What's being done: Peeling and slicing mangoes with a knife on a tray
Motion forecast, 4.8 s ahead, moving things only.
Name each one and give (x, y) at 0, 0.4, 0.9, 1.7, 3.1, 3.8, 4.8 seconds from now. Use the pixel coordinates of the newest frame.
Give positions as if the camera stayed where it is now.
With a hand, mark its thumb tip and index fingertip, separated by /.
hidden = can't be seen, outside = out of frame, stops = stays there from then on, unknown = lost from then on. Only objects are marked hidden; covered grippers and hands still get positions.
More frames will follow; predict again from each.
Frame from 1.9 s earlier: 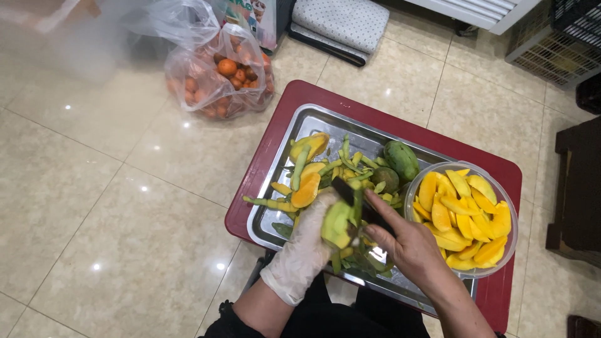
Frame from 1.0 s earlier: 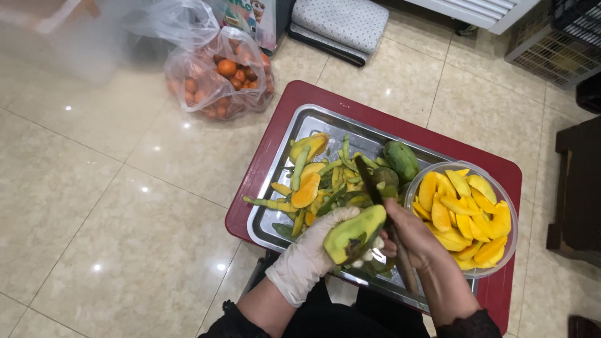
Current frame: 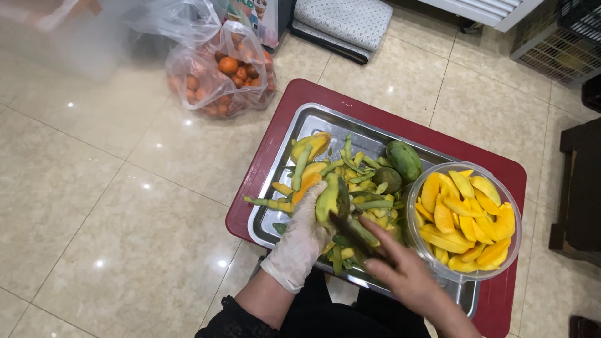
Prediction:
dark-bladed kitchen knife: (366, 247) (367, 252) (368, 248) (368, 242) (385, 221) (392, 240) (370, 245)
green mango with pale flesh: (332, 202) (330, 203) (335, 205) (332, 203) (353, 238) (328, 207) (339, 215)
left hand: (322, 181)/(329, 184) (321, 183)/(339, 191) (330, 187)/(341, 194) (322, 187)/(322, 179) (355, 221)/(377, 220) (316, 186)/(343, 193) (332, 201)/(332, 189)
right hand: (367, 260)/(366, 218) (362, 267)/(369, 220) (363, 263)/(371, 217) (364, 253)/(364, 211) (384, 204)/(376, 194) (395, 224)/(374, 210) (365, 256)/(376, 212)

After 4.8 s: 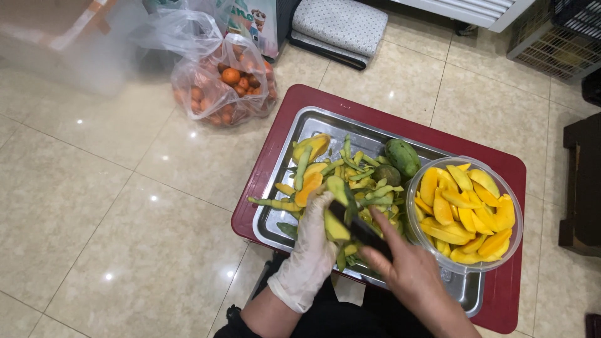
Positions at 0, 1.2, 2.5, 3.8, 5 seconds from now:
dark-bladed kitchen knife: (370, 238) (371, 219) (385, 219) (364, 239) (361, 218)
left hand: (331, 197)/(331, 186) (332, 198)/(336, 188) (327, 187)/(349, 184) (329, 190)/(335, 185) (330, 195)/(332, 187)
right hand: (365, 248)/(375, 208) (367, 228)/(372, 193) (380, 229)/(395, 191) (357, 252)/(369, 207) (357, 227)/(359, 193)

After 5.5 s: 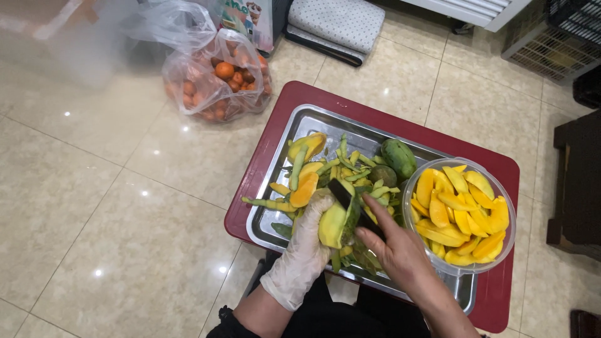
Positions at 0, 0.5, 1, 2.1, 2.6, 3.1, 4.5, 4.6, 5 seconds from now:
dark-bladed kitchen knife: (364, 219) (375, 216) (381, 230) (365, 236) (366, 218) (398, 222) (396, 226) (397, 225) (370, 246)
green mango with pale flesh: (338, 220) (341, 232) (339, 209) (336, 207) (338, 228) (335, 230) (328, 207) (327, 205) (334, 210)
left hand: (327, 199)/(337, 191) (339, 207)/(354, 215) (331, 189)/(359, 192) (324, 188)/(337, 188) (339, 203)/(351, 202) (330, 219)/(343, 209) (321, 183)/(336, 181) (313, 178)/(330, 177) (323, 192)/(338, 184)
right hand: (360, 231)/(364, 194) (375, 228)/(373, 193) (371, 235)/(383, 202) (359, 250)/(371, 205) (366, 229)/(368, 189) (395, 212)/(389, 188) (390, 204)/(385, 186) (389, 208)/(392, 178) (376, 254)/(360, 209)

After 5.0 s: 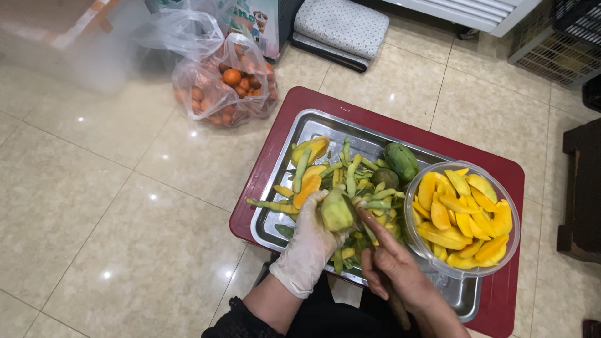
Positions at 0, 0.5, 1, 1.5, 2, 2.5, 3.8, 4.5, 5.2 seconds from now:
dark-bladed kitchen knife: (372, 246) (358, 253) (351, 251) (348, 253) (349, 253) (356, 245) (357, 229) (360, 228) (370, 228)
green mango with pale flesh: (337, 211) (339, 219) (337, 219) (334, 218) (334, 219) (346, 225) (353, 233) (355, 236) (356, 242)
left hand: (326, 193)/(342, 185) (329, 194)/(345, 197) (326, 198)/(343, 191) (323, 195)/(341, 191) (320, 198)/(339, 193) (331, 198)/(342, 187) (360, 242)/(357, 188) (358, 238)/(360, 196) (357, 241)/(363, 211)
right hand: (377, 253)/(363, 210) (362, 263)/(358, 212) (352, 262)/(357, 215) (347, 264)/(352, 217) (348, 266)/(351, 217) (355, 254)/(360, 210) (363, 269)/(365, 203) (361, 267)/(366, 203) (360, 262)/(366, 211)

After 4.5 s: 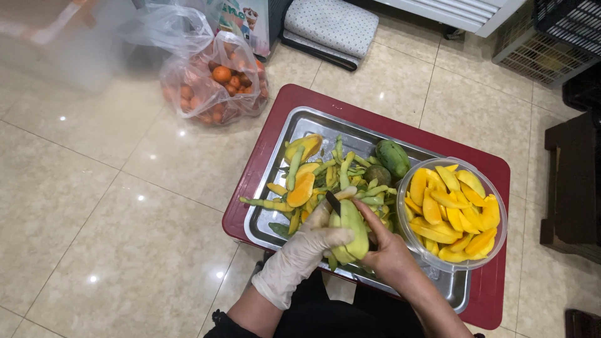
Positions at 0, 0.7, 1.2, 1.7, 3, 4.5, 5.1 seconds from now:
dark-bladed kitchen knife: (352, 223) (362, 223) (369, 227) (372, 226) (390, 203) (485, 208) (379, 277)
green mango with pale flesh: (348, 230) (348, 237) (346, 235) (345, 232) (336, 227) (361, 215) (348, 205)
left hand: (351, 232)/(353, 192) (350, 235)/(355, 206) (353, 227)/(355, 209) (354, 227)/(356, 208) (341, 231)/(338, 200) (344, 193)/(370, 191) (332, 184)/(352, 172)
right hand: (353, 261)/(358, 198) (353, 257)/(358, 206) (369, 246)/(370, 194) (371, 241)/(368, 204) (369, 215)/(390, 170) (472, 214)/(485, 192) (383, 295)/(385, 246)

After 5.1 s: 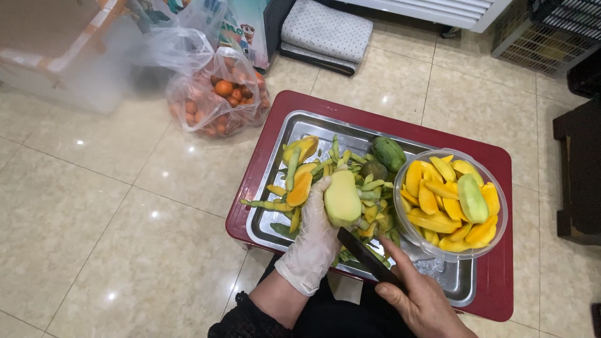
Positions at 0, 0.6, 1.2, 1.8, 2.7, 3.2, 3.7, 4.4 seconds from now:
dark-bladed kitchen knife: (377, 268) (375, 258) (380, 231) (395, 219) (473, 186) (491, 189) (494, 235) (382, 268)
green mango with pale flesh: (342, 198) (342, 202) (355, 228) (368, 233) (367, 216) (365, 215) (363, 210) (357, 206)
narrow pale green mango slice: hidden hidden (366, 223) (380, 229) (446, 190) (440, 182) stops
left hand: (325, 178)/(344, 167) (326, 183)/(341, 166) (344, 200)/(361, 192) (362, 206)/(374, 207) (360, 186)/(393, 185) (358, 189)/(381, 183) (353, 182)/(378, 174) (347, 180)/(365, 170)
right hand: (382, 284)/(383, 237) (372, 270)/(375, 227) (377, 244)/(379, 204) (395, 233)/(390, 202) (463, 199)/(472, 170) (524, 198)/(490, 167) (473, 233)/(469, 191) (384, 286)/(385, 235)

